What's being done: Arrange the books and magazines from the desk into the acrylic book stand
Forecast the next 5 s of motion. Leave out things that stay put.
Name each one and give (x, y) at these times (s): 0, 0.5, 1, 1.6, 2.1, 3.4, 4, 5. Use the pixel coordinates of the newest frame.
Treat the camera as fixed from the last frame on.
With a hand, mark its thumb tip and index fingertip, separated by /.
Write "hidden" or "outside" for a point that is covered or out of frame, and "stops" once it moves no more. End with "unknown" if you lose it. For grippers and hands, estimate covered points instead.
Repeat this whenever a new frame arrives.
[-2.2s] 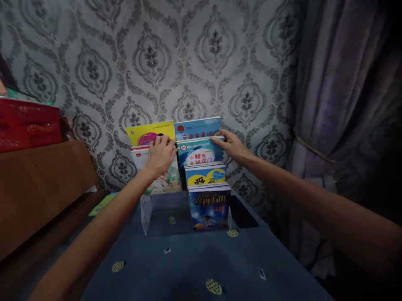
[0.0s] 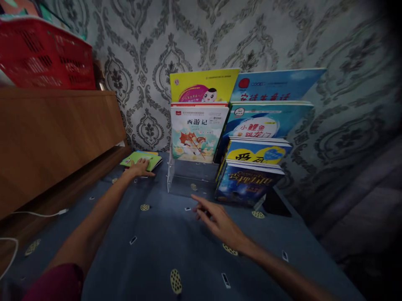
green paperback with a boy playing guitar on the cover: (141, 161) (137, 177) (143, 211) (150, 221) (150, 224) (188, 218) (191, 218) (194, 220)
left hand: (154, 174)/(151, 162) (142, 189)/(145, 184) (183, 239)/(181, 239) (147, 208)/(150, 199) (156, 217)/(158, 203) (171, 207)/(175, 199) (168, 205)/(172, 199) (213, 255)/(225, 249)
right hand: (198, 210)/(189, 195) (194, 222)/(186, 215) (200, 219)/(193, 210) (197, 227)/(186, 222) (183, 254)/(172, 241) (191, 218)/(184, 209) (206, 221)/(203, 204) (210, 218)/(207, 202)

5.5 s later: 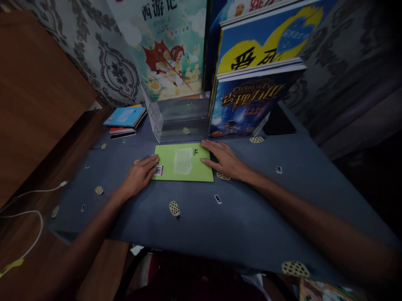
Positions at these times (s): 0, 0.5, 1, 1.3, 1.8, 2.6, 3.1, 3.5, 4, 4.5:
green paperback with a boy playing guitar on the cover: (182, 162) (181, 163) (184, 160) (176, 167) (180, 177) stops
left hand: (155, 168)/(161, 159) (181, 183)/(183, 165) (168, 167)/(170, 172) (151, 151)/(155, 159) (157, 163)/(160, 161) (183, 154)/(191, 151) (191, 153)/(202, 149) (193, 160)/(202, 158) (188, 197)/(205, 200) (172, 176)/(183, 173)
right hand: (201, 159)/(198, 144) (203, 158)/(197, 147) (214, 144)/(205, 157) (204, 160)/(198, 159) (201, 164)/(205, 170) (204, 163)/(200, 167) (205, 162)/(200, 165) (207, 160)/(200, 157) (206, 162)/(199, 158) (206, 164)/(198, 161)

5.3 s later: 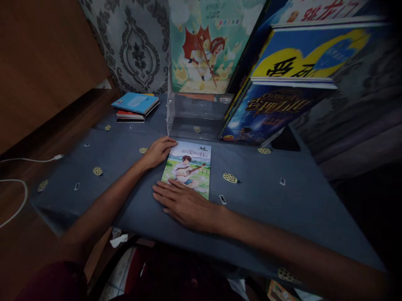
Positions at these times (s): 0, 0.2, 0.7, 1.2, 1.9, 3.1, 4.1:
green paperback with a boy playing guitar on the cover: (187, 170) (186, 171) (180, 163) stops
left hand: (171, 147)/(180, 145) (173, 149)/(179, 146) (166, 143)/(172, 141) (167, 140)/(171, 139) (197, 141)/(205, 140) (195, 191)/(199, 179) (192, 175)/(195, 158)
right hand: (163, 211)/(151, 197) (180, 203)/(168, 186) (180, 191)/(182, 165) (182, 191)/(183, 164) (190, 189)/(190, 166) (213, 161)/(206, 147) (215, 158)/(210, 148)

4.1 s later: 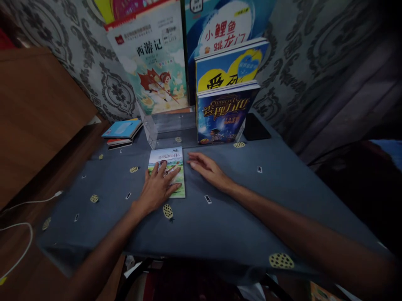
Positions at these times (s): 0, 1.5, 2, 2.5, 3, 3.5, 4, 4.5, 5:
green paperback with a boy playing guitar on the cover: (165, 172) (164, 177) (166, 176) (165, 176) (160, 184) (161, 174) (160, 176) stops
left hand: (177, 183)/(178, 167) (172, 192)/(175, 179) (173, 187)/(176, 183) (174, 190)/(175, 185) (151, 185)/(148, 173) (153, 175)/(148, 169) (156, 161)/(153, 153) (152, 162)/(153, 154) (138, 195)/(147, 184)
right hand: (190, 163)/(186, 155) (201, 163)/(193, 156) (201, 165)/(193, 157) (200, 170)/(189, 162) (184, 182)/(176, 177) (178, 166)/(172, 158) (161, 163)/(158, 157) (171, 164)/(168, 154) (170, 165)/(168, 154)

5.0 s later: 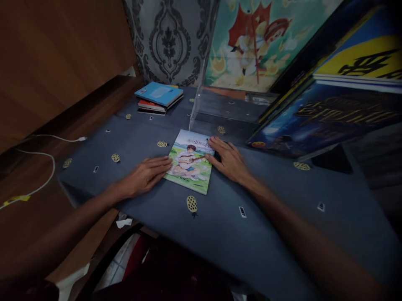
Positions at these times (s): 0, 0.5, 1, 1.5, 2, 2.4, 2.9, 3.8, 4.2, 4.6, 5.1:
green paperback with a boy playing guitar on the cover: (190, 161) (192, 160) (191, 159) (190, 160) (192, 161) (194, 159) (186, 162) (190, 167) (186, 173) (198, 178) (218, 156)
left hand: (165, 174)/(176, 166) (162, 177)/(174, 170) (163, 177)/(173, 170) (163, 176)/(172, 170) (170, 172)/(173, 170) (191, 161)/(190, 153) (196, 175)/(196, 161) (195, 171)/(191, 165) (179, 154)/(179, 148) (197, 153)/(194, 152) (196, 151)/(203, 145)
right hand: (206, 155)/(205, 141) (181, 150)/(175, 142) (178, 179)/(168, 168) (203, 166)/(200, 152) (209, 191)/(198, 178) (209, 195)/(200, 184) (208, 227)/(193, 213) (239, 173)/(228, 163) (212, 194)/(204, 178) (225, 177)/(223, 158) (245, 172)/(236, 158)

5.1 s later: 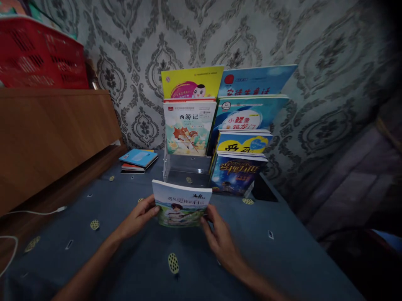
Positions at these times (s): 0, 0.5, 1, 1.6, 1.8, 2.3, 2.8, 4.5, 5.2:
green paperback with a boy playing guitar on the cover: (181, 206) (183, 199) (189, 145) (184, 145) (182, 151) (184, 151) (184, 150) (185, 155) (186, 155)
left hand: (163, 205)/(171, 198) (164, 200)/(170, 188) (167, 153)/(171, 146) unknown
right hand: (201, 216)/(195, 206) (197, 209)/(197, 195) (206, 156)/(203, 156) (199, 150)/(197, 148) (197, 151)/(194, 150) (199, 156)/(200, 143) (197, 158)/(198, 143) (201, 171)/(199, 157) unknown

